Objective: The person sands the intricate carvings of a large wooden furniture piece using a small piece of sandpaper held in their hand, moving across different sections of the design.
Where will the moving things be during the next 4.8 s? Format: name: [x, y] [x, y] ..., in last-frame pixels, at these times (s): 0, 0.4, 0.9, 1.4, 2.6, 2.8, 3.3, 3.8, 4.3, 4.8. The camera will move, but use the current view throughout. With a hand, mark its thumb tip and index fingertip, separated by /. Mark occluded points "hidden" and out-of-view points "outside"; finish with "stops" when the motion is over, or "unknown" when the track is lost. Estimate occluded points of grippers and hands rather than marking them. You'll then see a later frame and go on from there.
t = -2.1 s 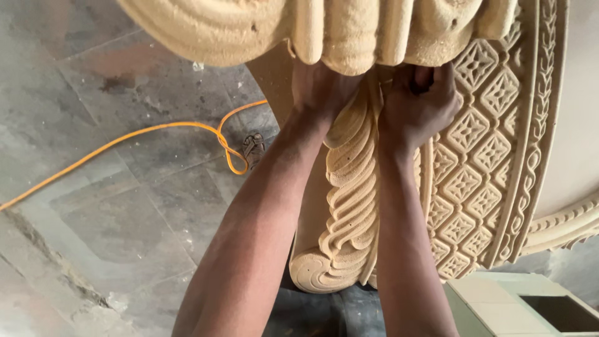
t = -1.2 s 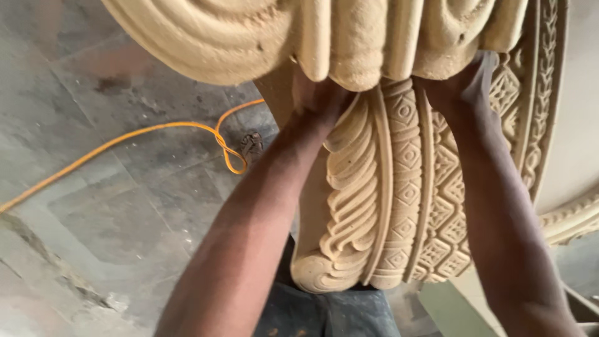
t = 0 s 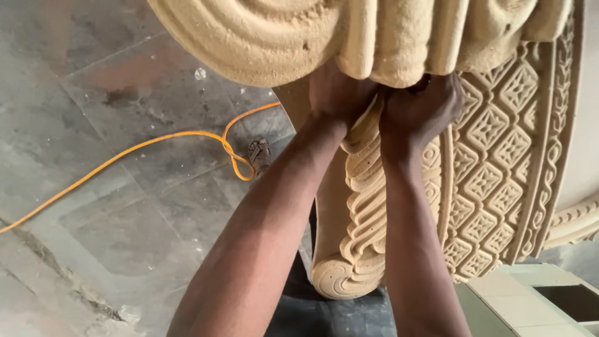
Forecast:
maroon sandpaper with green backing: [419, 84] [425, 62] [434, 23] outside outside outside hidden hidden hidden [381, 123]
left hand: [381, 81]/[371, 53] [377, 75]/[368, 46] [366, 14]/outside outside [365, 0]/outside outside [365, 15]/outside [371, 9]/outside [377, 25]/outside [362, 114]/[356, 79]
right hand: [415, 55]/[415, 75] [401, 65]/[416, 84] [405, 3]/outside outside outside outside outside outside outside [403, 117]/[387, 86]

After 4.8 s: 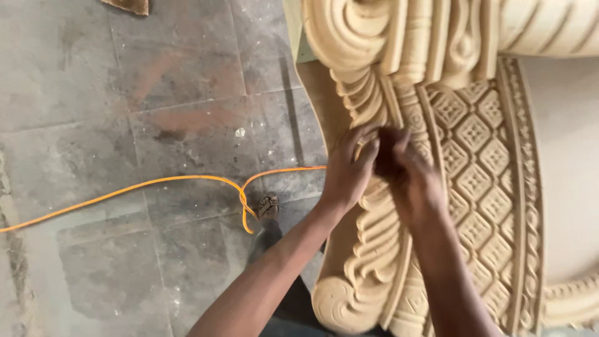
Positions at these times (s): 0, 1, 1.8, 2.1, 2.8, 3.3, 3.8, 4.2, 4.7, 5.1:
maroon sandpaper with green backing: [388, 152] [388, 278] [365, 252] [364, 248] [338, 240] [346, 243] [337, 218] [333, 234] [347, 270] [343, 267]
left hand: [375, 140]/[371, 117] [366, 295]/[390, 256] [352, 272]/[363, 231] [349, 263]/[358, 219] [334, 228]/[344, 217] [345, 260]/[358, 235] [328, 214]/[339, 199] [325, 228]/[337, 209] [320, 258]/[363, 233] [333, 254]/[364, 251]
right hand: [405, 145]/[393, 129] [388, 290]/[398, 301] [340, 278]/[383, 243] [360, 272]/[390, 241] [358, 260]/[357, 229] [362, 255]/[360, 233] [464, 322]/[481, 307] [380, 304]/[395, 259] [369, 276]/[374, 257] [358, 288]/[369, 278]

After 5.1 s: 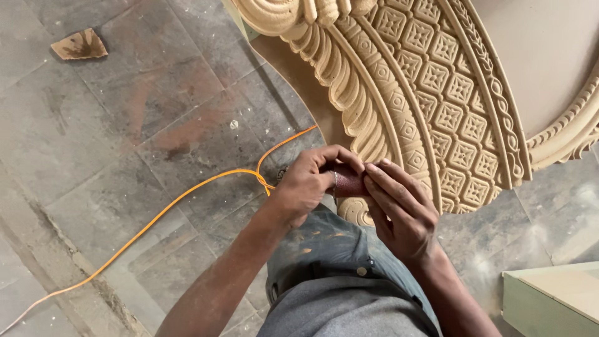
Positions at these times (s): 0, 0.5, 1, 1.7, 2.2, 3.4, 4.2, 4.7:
maroon sandpaper with green backing: [348, 182] [354, 169] [356, 168] [349, 147] [326, 159] [382, 154] [349, 76] [309, 28]
left hand: [339, 180]/[360, 165] [348, 183]/[365, 152] [358, 171]/[352, 153] [343, 154]/[340, 145] [317, 158]/[315, 157] [374, 152]/[367, 139] [338, 87]/[326, 88] [322, 79]/[307, 72]
right hand: [365, 190]/[366, 176] [372, 179]/[373, 163] [369, 171]/[364, 172] [413, 170]/[401, 162] [427, 163]/[430, 137] [390, 155]/[376, 151] [355, 67]/[353, 70] [313, 32]/[304, 29]

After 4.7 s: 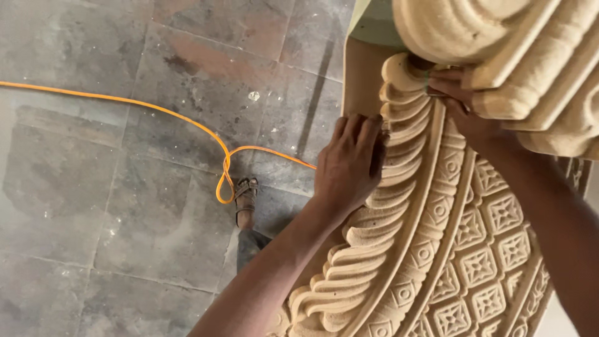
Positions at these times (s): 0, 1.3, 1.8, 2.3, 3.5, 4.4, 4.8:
maroon sandpaper with green backing: [431, 81] hidden hidden hidden [397, 97] [396, 104] [404, 104]
left hand: [384, 140]/[380, 117] [383, 148]/[387, 130] [383, 148]/[387, 130] [386, 143]/[387, 130] [377, 145]/[380, 133] stops
right hand: [429, 88]/[427, 75] [431, 87]/[428, 70] [437, 94]/[429, 81] [437, 97]/[427, 81] [414, 102]/[402, 94] [419, 99]/[401, 95] [415, 105]/[405, 100]

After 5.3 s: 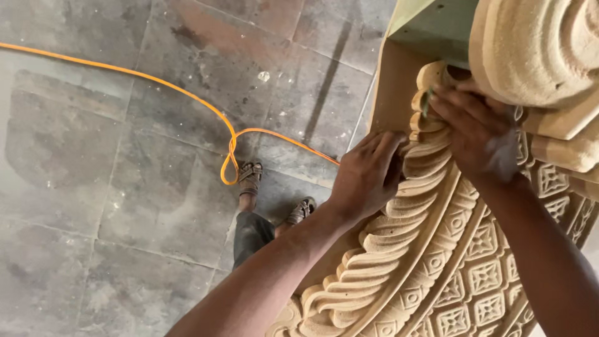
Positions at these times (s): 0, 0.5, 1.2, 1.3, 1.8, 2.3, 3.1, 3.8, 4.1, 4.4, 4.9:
maroon sandpaper with green backing: [430, 103] [399, 78] [421, 109] [424, 114] [421, 125] [449, 125] hidden hidden [435, 122] [409, 135] [416, 133]
left hand: [396, 157]/[400, 141] [396, 162]/[400, 146] [396, 155]/[401, 142] [399, 154]/[403, 141] [396, 156]/[401, 140] [395, 152]/[397, 143] [391, 151]/[396, 138] [394, 152]/[398, 141] [389, 152]/[394, 141] [384, 151]/[388, 139] [388, 148]/[391, 135]
right hand: [438, 97]/[427, 90] [421, 90]/[407, 74] [464, 126]/[447, 111] [446, 117]/[432, 103] [455, 134]/[429, 126] [456, 135]/[437, 125] [440, 149]/[420, 128] [443, 134]/[420, 123] [447, 131]/[430, 120] [441, 143]/[417, 138] [441, 144]/[413, 140]

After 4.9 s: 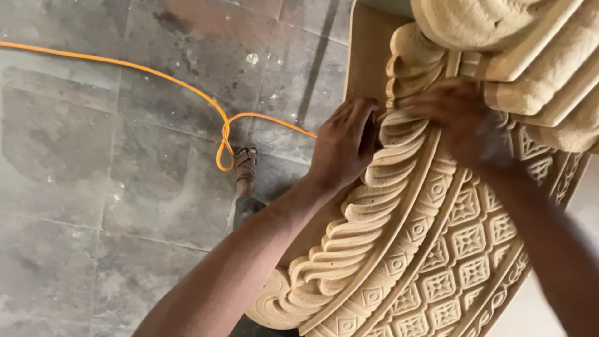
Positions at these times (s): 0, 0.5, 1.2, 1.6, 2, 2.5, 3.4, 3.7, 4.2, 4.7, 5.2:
maroon sandpaper with green backing: [401, 107] [414, 107] [371, 134] [378, 137] [394, 131] [421, 126] [375, 134] [374, 137] stops
left hand: [370, 122]/[372, 108] [367, 122]/[369, 110] [361, 125]/[364, 111] [368, 121]/[371, 110] [366, 119]/[368, 109] [369, 123]/[373, 111] [365, 119]/[370, 107] [364, 116]/[369, 106] [365, 117]/[369, 106] [371, 116]/[376, 105] [390, 149]/[385, 141]
right hand: [426, 116]/[398, 114] [445, 111]/[412, 110] [401, 136]/[384, 136] [461, 155]/[417, 122] [422, 140]/[406, 142] [423, 134]/[410, 135] [401, 143]/[383, 141] [403, 146]/[384, 144] [431, 129]/[412, 130] [410, 135]/[394, 127] [374, 162]/[382, 133]

